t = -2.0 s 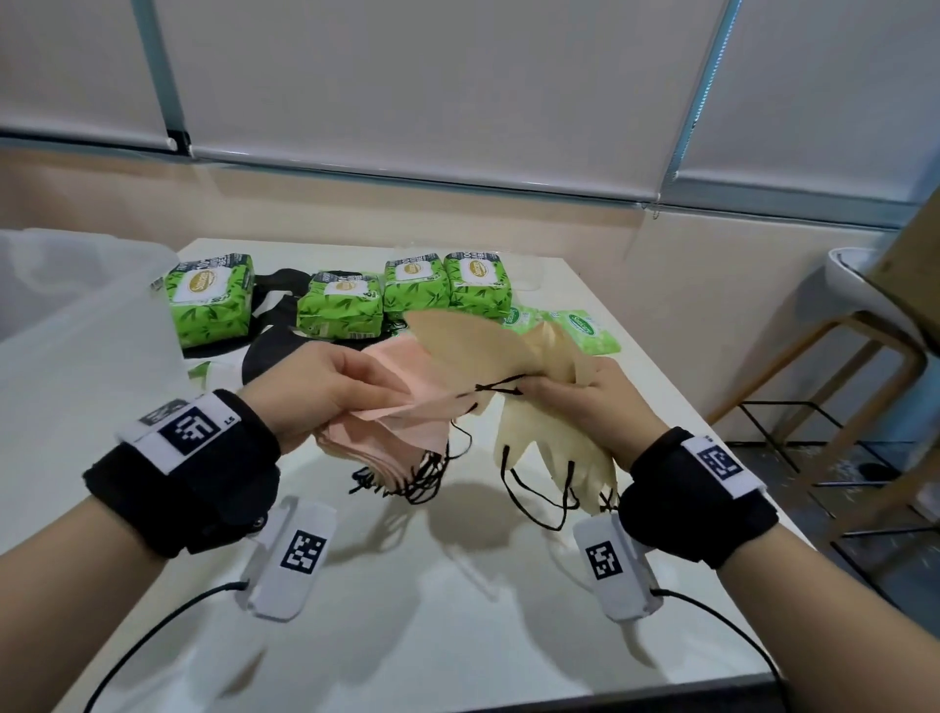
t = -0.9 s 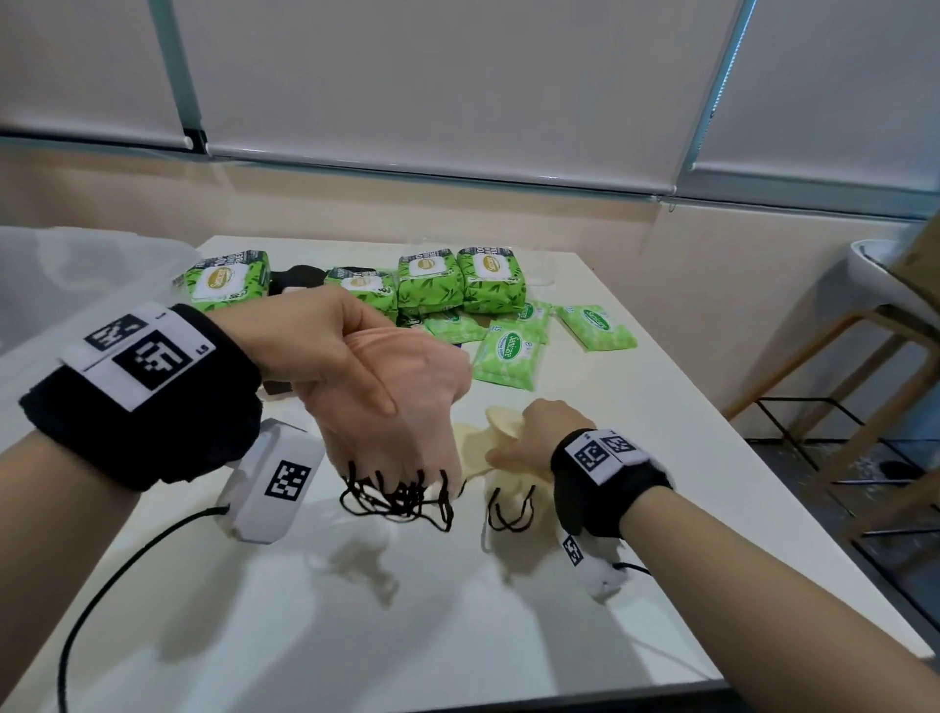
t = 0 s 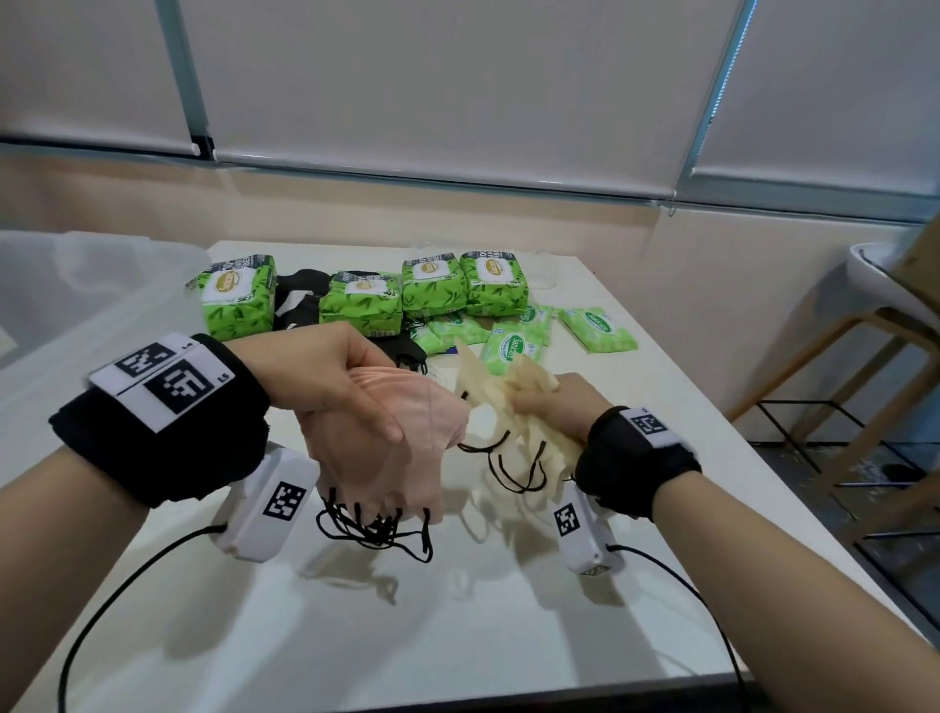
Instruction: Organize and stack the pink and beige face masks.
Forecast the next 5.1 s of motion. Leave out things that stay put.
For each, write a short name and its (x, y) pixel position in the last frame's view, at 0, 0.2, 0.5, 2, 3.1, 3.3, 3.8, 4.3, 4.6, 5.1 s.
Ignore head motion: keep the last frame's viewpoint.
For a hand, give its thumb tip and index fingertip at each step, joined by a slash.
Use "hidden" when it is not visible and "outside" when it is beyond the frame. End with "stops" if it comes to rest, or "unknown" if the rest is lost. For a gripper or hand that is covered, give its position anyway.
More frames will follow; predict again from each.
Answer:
stack of pink face masks: (391, 448) (405, 437) (442, 441) (355, 381) (415, 400) (383, 386) (411, 396) (410, 396) (428, 394) (433, 385)
bunch of beige face masks: (511, 426) (521, 418) (535, 406) (534, 413) (499, 410) (535, 406) (510, 441) (503, 449) (525, 417) (525, 425)
left hand: (406, 448)/(415, 420) (427, 424)/(427, 393) (482, 417)/(470, 400) (337, 375)/(371, 375) (426, 372)/(429, 381) (389, 360)/(390, 373) (440, 412)/(434, 405) (462, 424)/(446, 407) (442, 435)/(426, 426) (449, 418)/(427, 413)
right hand: (508, 404)/(518, 407) (510, 406)/(522, 397) (503, 407)/(515, 391) (526, 413)/(531, 397) (493, 413)/(477, 410) (524, 397)/(519, 402) (465, 431)/(474, 411) (460, 438)/(458, 416) (495, 389)/(499, 392) (484, 407)/(493, 393)

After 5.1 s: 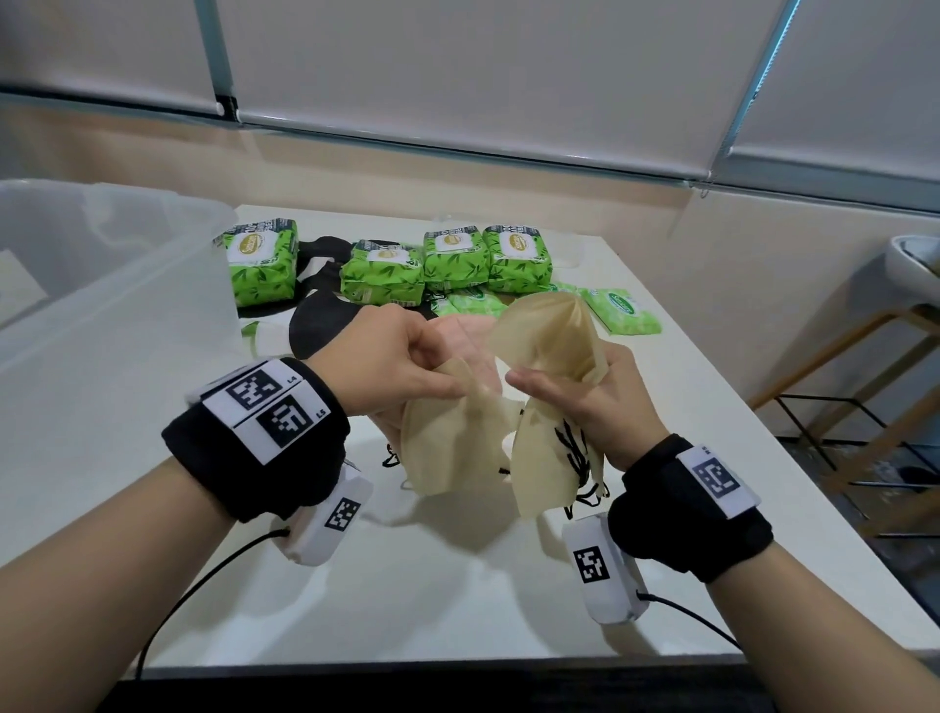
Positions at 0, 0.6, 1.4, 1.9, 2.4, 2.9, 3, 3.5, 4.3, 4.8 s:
stack of pink face masks: (458, 353) (457, 332) (471, 396) (410, 334) (448, 362) (435, 366) (438, 387) (462, 418) (430, 384) (428, 364)
bunch of beige face masks: (551, 397) (531, 413) (568, 348) (569, 390) (533, 393) (534, 365) (534, 372) (546, 356) (523, 363) (574, 353)
left hand: (472, 387)/(452, 380) (494, 376)/(471, 372) (501, 380)/(498, 351) (422, 297)/(411, 248) (482, 321)/(475, 329) (468, 327)/(461, 332) (494, 358)/(482, 357) (502, 378)/(483, 379) (462, 331)/(451, 347) (450, 376)/(462, 289)
right hand: (509, 377)/(519, 364) (492, 397)/(501, 386) (526, 371)/(522, 361) (552, 348)/(540, 330) (528, 362)/(517, 358) (549, 333)/(546, 344) (560, 323)/(559, 336) (574, 307)/(576, 317) (471, 386)/(489, 326) (551, 346)/(555, 339)

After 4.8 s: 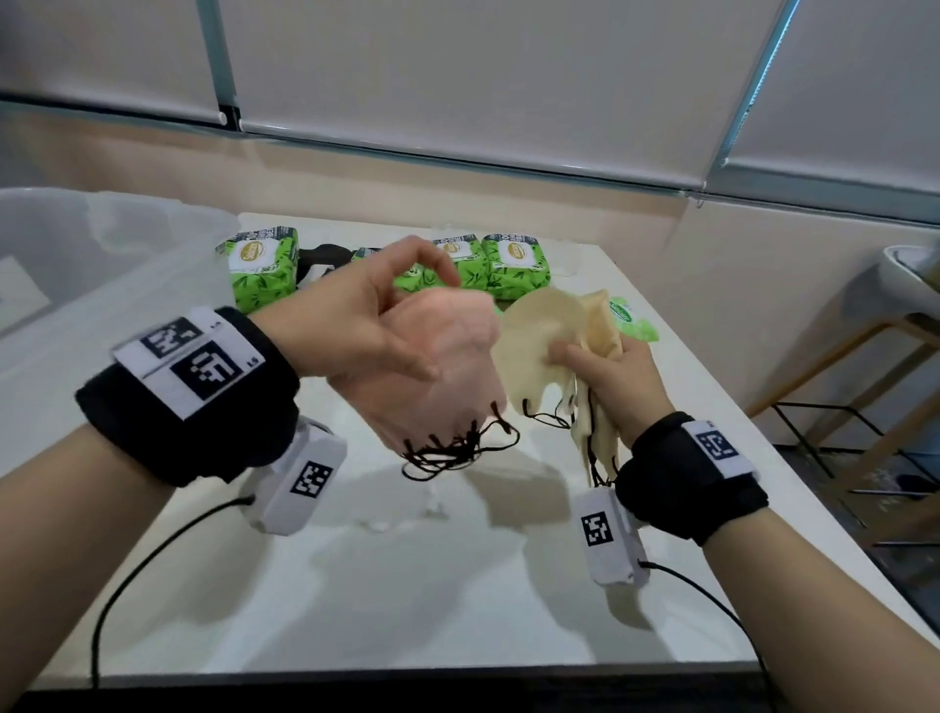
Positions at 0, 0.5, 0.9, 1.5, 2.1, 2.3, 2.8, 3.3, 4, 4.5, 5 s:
stack of pink face masks: (429, 370) (481, 386) (421, 341) (455, 427) (410, 410) (419, 397) (438, 398) (438, 396) (431, 350) (439, 376) (461, 359)
bunch of beige face masks: (573, 360) (561, 368) (571, 394) (550, 379) (587, 380) (547, 372) (572, 381) (583, 390) (590, 394) (564, 375) (543, 377)
left hand: (450, 382)/(463, 297) (500, 368)/(505, 341) (425, 303)/(433, 263) (511, 369)/(509, 375) (470, 360)/(468, 358) (467, 343)/(463, 349) (474, 351)/(467, 357) (454, 405)/(465, 363) (453, 315)/(440, 242) (447, 340)/(469, 335) (500, 344)/(495, 315)
right hand: (549, 354)/(554, 347) (504, 377)/(504, 378) (565, 330)/(559, 333) (562, 296)/(545, 319) (547, 339)/(551, 324) (496, 415)/(499, 338) (533, 361)/(529, 352) (544, 370)/(547, 365) (584, 358)/(534, 337) (582, 351)/(540, 316) (561, 349)/(516, 310)

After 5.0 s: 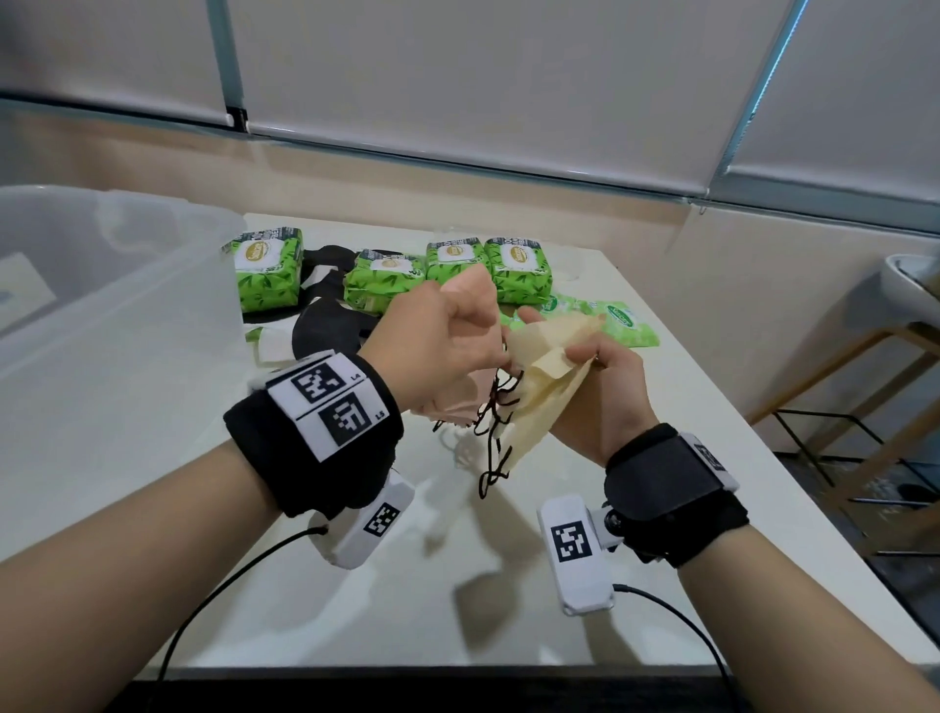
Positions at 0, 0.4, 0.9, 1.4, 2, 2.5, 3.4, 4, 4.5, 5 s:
stack of pink face masks: (463, 360) (479, 376) (409, 387) (404, 406) (413, 428) (417, 361) (426, 362) (461, 401) (444, 389) (440, 401)
bunch of beige face masks: (543, 379) (530, 387) (547, 372) (561, 381) (571, 417) (572, 383) (553, 411) (524, 404) (470, 407) (498, 389)
left hand: (501, 346)/(496, 317) (539, 379)/(520, 367) (449, 323)/(448, 332) (447, 363)/(452, 361) (468, 390)/(480, 381) (438, 370)/(443, 292) (443, 332)/(441, 273) (511, 367)/(505, 361) (481, 346)/(483, 358) (497, 362)/(492, 359)
right hand: (561, 352)/(517, 312) (517, 357)/(473, 361) (564, 332)/(535, 344) (569, 341)/(592, 333) (518, 361)/(518, 359) (573, 351)/(596, 359) (573, 365)/(563, 332) (518, 341)/(539, 358) (487, 369)/(497, 351) (523, 335)/(534, 337)

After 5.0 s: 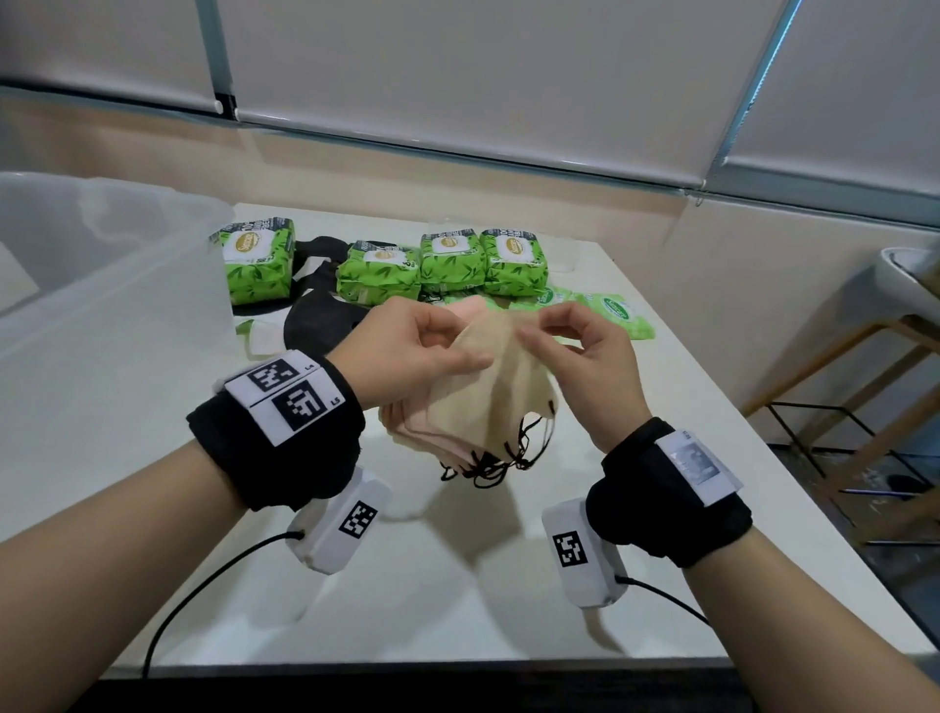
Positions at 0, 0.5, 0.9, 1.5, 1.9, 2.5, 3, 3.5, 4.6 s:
stack of pink face masks: (433, 394) (443, 389) (470, 389) (483, 404) (507, 379) (495, 401) (463, 361) (440, 385) (450, 423)
bunch of beige face masks: (492, 382) (541, 367) (518, 340) hidden hidden hidden hidden (445, 310) (476, 346)
left hand: (491, 355)/(486, 351) (464, 372)/(473, 322) (480, 350)/(485, 325) (505, 363)/(501, 341) (465, 450)/(497, 320) (496, 440)/(496, 377) (478, 403)/(467, 354) (463, 405)/(451, 370) (476, 454)/(460, 371)
right hand: (518, 327)/(529, 329) (557, 338)/(536, 343) (518, 339)/(504, 363) (523, 320)/(484, 347) (511, 353)/(496, 364) (482, 358)/(462, 372) (496, 415)/(518, 404) (511, 399)/(509, 385) (487, 364)/(476, 400)

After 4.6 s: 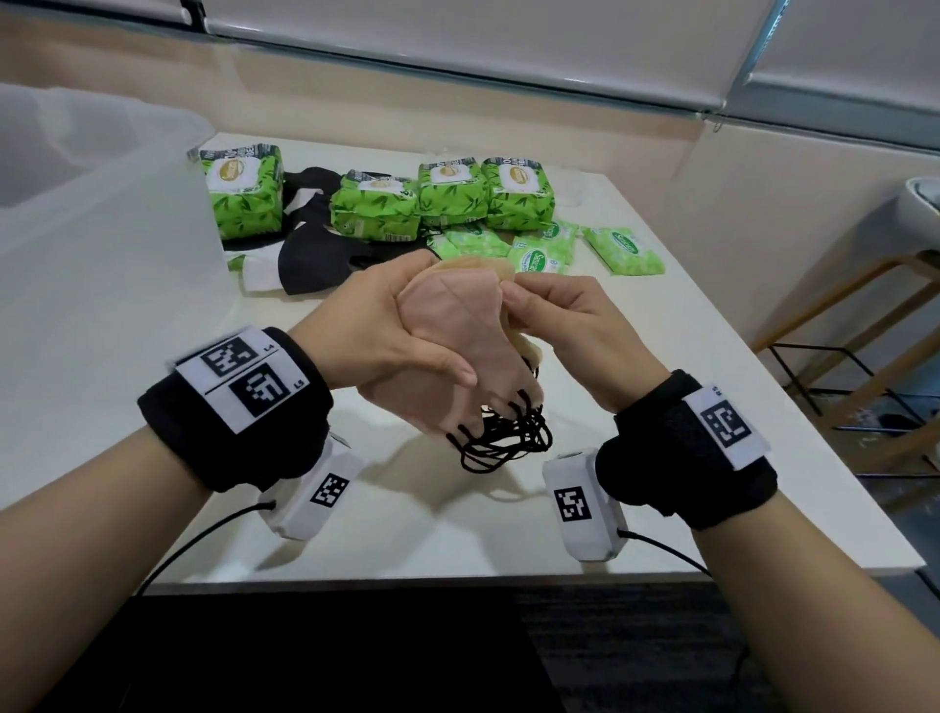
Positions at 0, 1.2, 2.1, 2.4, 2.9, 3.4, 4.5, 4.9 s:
stack of pink face masks: (458, 350) (484, 342) (492, 350) (491, 338) (527, 342) (539, 349) (559, 335) (546, 340)
bunch of beige face masks: (485, 268) hidden hidden hidden (490, 339) (514, 349) (522, 330) (503, 330)
left hand: (487, 378)/(468, 297) (440, 439)/(462, 250) (456, 395)/(473, 278) (463, 425)/(459, 246) (497, 365)/(489, 266) (509, 278)/(499, 286) (507, 297)/(528, 289) (517, 302)/(507, 304)
right hand: (497, 286)/(485, 327) (489, 261)/(490, 315) (493, 271)/(492, 281) (506, 252)/(497, 272) (546, 267)/(499, 289) (515, 275)/(499, 301) (541, 288)/(515, 284) (542, 254)/(526, 278)

